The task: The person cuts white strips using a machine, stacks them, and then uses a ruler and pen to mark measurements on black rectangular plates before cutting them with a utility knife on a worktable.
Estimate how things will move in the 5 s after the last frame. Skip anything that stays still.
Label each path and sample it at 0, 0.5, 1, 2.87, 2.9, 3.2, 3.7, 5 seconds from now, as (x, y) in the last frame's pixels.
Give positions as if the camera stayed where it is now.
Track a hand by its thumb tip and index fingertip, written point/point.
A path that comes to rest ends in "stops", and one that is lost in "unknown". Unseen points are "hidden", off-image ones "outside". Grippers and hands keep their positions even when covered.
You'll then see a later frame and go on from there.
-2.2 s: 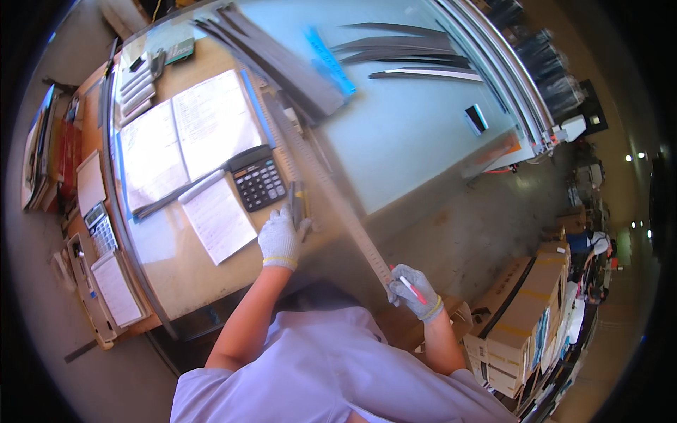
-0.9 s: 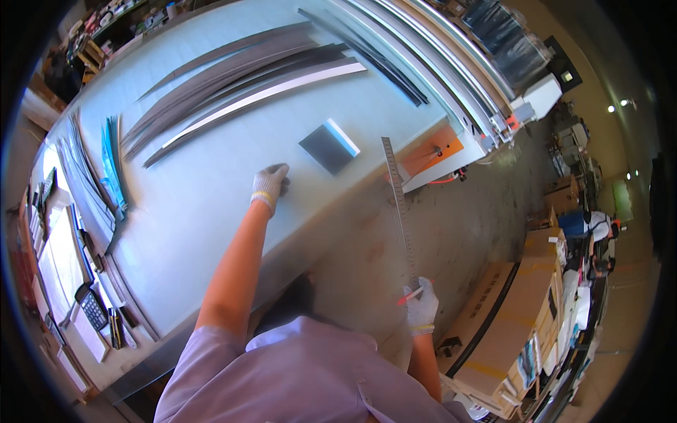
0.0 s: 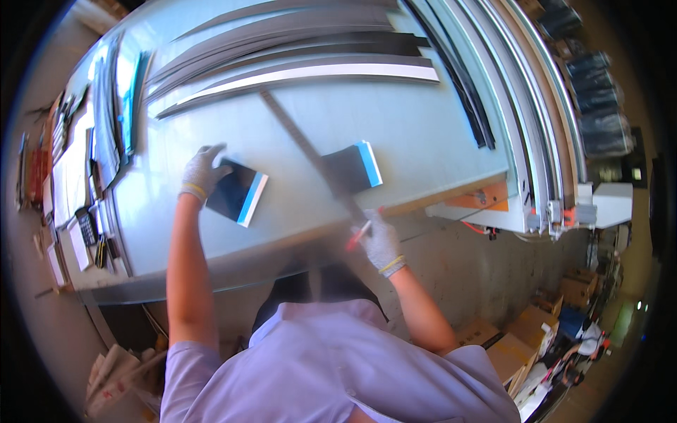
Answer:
long steel ruler: (314, 159) (285, 142) (313, 208) (249, 207) (250, 207) (254, 204) stops
red and white pen: (362, 232) (362, 188) (388, 239) (339, 233) (331, 231) (293, 218) (295, 218) (299, 230)
stack of black plates with blue and white edge: (236, 191) (246, 186) (266, 223) (266, 212) stops
left hand: (225, 164)/(220, 150) (242, 239)/(243, 214) (268, 248)/(254, 224) (267, 236)/(255, 212) (265, 235)/(255, 213) stops
right hand: (356, 230)/(364, 216) (363, 189)/(362, 168) (392, 242)/(392, 224) (343, 220)/(344, 214) (333, 220)/(334, 214) (288, 210)/(291, 209) (289, 209)/(294, 210) (293, 223)/(298, 224)

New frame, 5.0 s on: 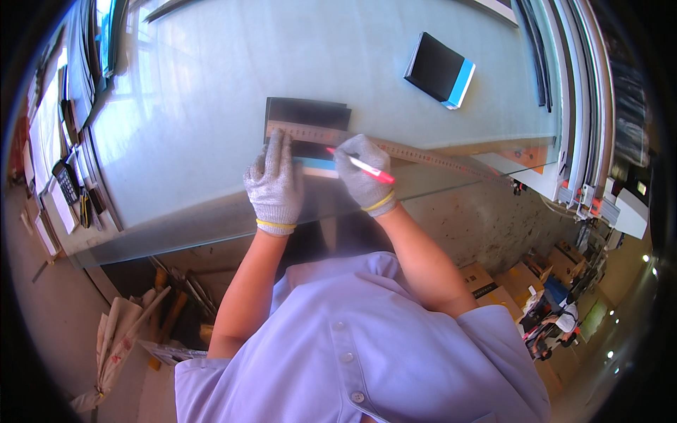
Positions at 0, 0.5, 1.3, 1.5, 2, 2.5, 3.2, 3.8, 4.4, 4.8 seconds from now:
long steel ruler: (385, 148) (383, 150) (287, 240) (175, 91) (106, 133) stops
red and white pen: (361, 165) (469, 192) (411, 202) (271, 150) (146, 174) stops
stack of black plates with blue and white edge: (307, 135) (306, 136) (307, 134) (307, 134) (307, 134) (364, 180) (377, 183) (365, 174) (387, 162) (403, 165)
left hand: (294, 163)/(285, 135) (291, 164)/(283, 134) (205, 210)/(205, 211) (171, 231)/(164, 227) (194, 147)/(171, 129) (330, 161)/(334, 119) (367, 175)/(373, 158) (350, 160)/(367, 145) (342, 138)/(347, 123) (370, 189)/(353, 194)
right hand: (341, 150)/(348, 153) (452, 183)/(473, 162) (410, 185)/(405, 168) (273, 165)/(262, 129) (331, 187)/(337, 183) (368, 194)/(364, 202) (396, 179)/(401, 161) (390, 164)/(387, 148) (423, 157)/(427, 153) (416, 166)/(415, 172)

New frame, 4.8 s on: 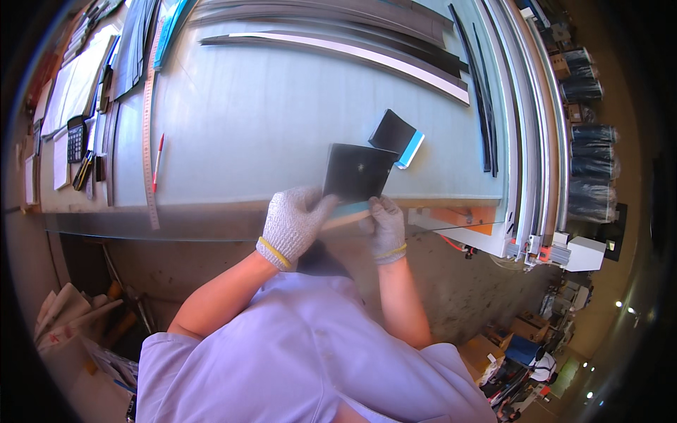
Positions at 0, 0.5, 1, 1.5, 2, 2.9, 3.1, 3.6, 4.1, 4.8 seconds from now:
stack of black plates with blue and white edge: (355, 182) (309, 160) (284, 150) (279, 151) (285, 152) (284, 154) (275, 150) (276, 150) (279, 142) (292, 150)
short dark metal straightedge: (111, 157) (111, 157) (111, 157) (111, 157) (111, 157) (130, 177) (223, 140) (259, 139) (275, 138) (288, 147)
left hand: (332, 199)/(320, 206) (282, 176)/(270, 157) (270, 176)/(266, 148) (271, 173)/(271, 147) (131, 168)/(128, 174) (168, 219)/(167, 212) (239, 186)/(236, 193) (269, 177)/(269, 183) (269, 177)/(256, 186) (89, 178)/(85, 170)
right hand: (368, 201)/(367, 206) (334, 170)/(337, 174) (309, 155)/(320, 149) (306, 164)/(288, 136) (313, 166)/(293, 137) (280, 148)/(282, 145) (271, 146)/(270, 138) (269, 147)/(264, 134) (280, 139)/(276, 129) (317, 161)/(289, 130)

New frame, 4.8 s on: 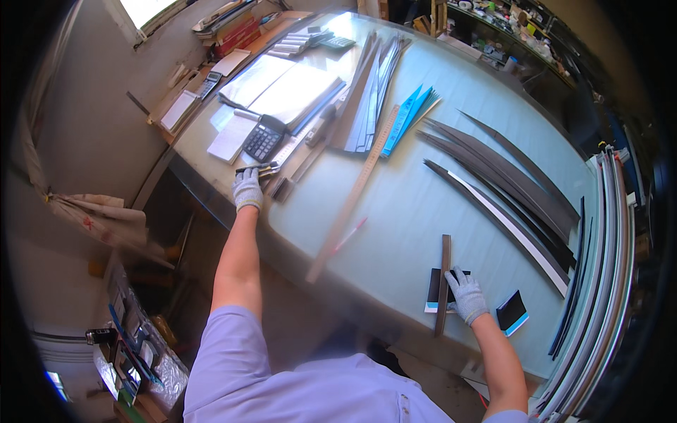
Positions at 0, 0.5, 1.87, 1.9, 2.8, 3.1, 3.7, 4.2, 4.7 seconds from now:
yellow and black utility knife: (261, 170) (260, 173) (483, 254) stops
left hand: (255, 179)/(254, 168) (261, 185)/(249, 176) (426, 290)/(431, 283) (424, 289)/(430, 283) (439, 290)/(444, 281) (438, 291)/(447, 277) stops
right hand: (452, 305)/(449, 273) (449, 303)/(446, 272) (441, 312)/(448, 299) (437, 317)/(445, 304) (438, 335)/(448, 323) stops

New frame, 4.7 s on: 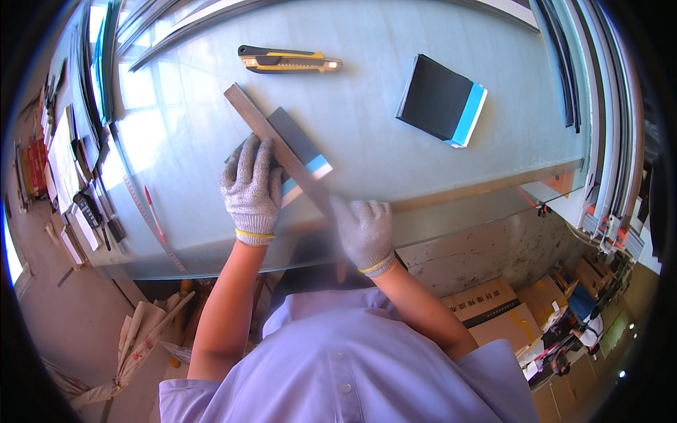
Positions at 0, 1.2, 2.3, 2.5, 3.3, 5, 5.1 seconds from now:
yellow and black utility knife: (289, 60) (289, 60) (321, 101) (355, 187) (363, 218) (366, 258) (366, 255)
left hand: (274, 168)/(267, 140) (275, 170)/(268, 140) (294, 167)/(264, 135) (334, 221)/(315, 177) (365, 240)/(347, 233) (293, 179)/(286, 157) (288, 174)/(268, 149)
right hand: (348, 214)/(337, 195) (345, 214)/(336, 194) (347, 109)/(326, 78) (359, 208)/(338, 186) (363, 236)/(346, 205) (364, 259)/(355, 239) (363, 256)/(356, 235)

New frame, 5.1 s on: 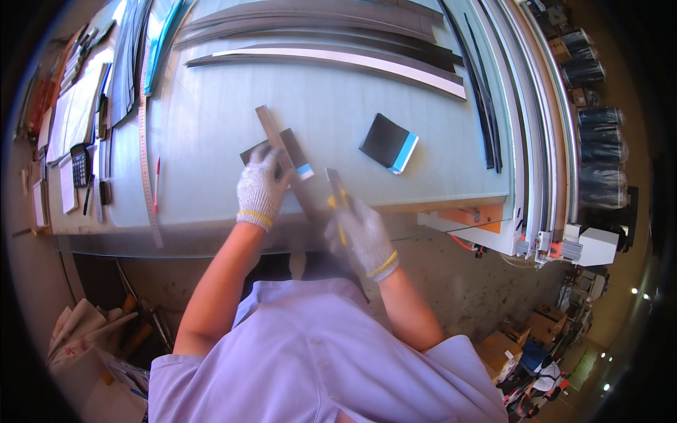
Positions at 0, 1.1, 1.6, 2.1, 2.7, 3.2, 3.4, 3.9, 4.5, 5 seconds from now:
yellow and black utility knife: (338, 206) (305, 158) (297, 166) (324, 212) (297, 162) (322, 192) (288, 141) (326, 215) (314, 192) (288, 147)
left hand: (289, 167)/(278, 150) (283, 180)/(268, 126) stops
right hand: (336, 209)/(330, 202) (308, 171)/(303, 135) (300, 175)/(295, 148) (324, 218)/(317, 191) (303, 174)/(295, 147) (325, 196)/(317, 169) (297, 152)/(291, 125) (335, 226)/(323, 201) (320, 207)/(312, 180) (297, 159)/(291, 135)

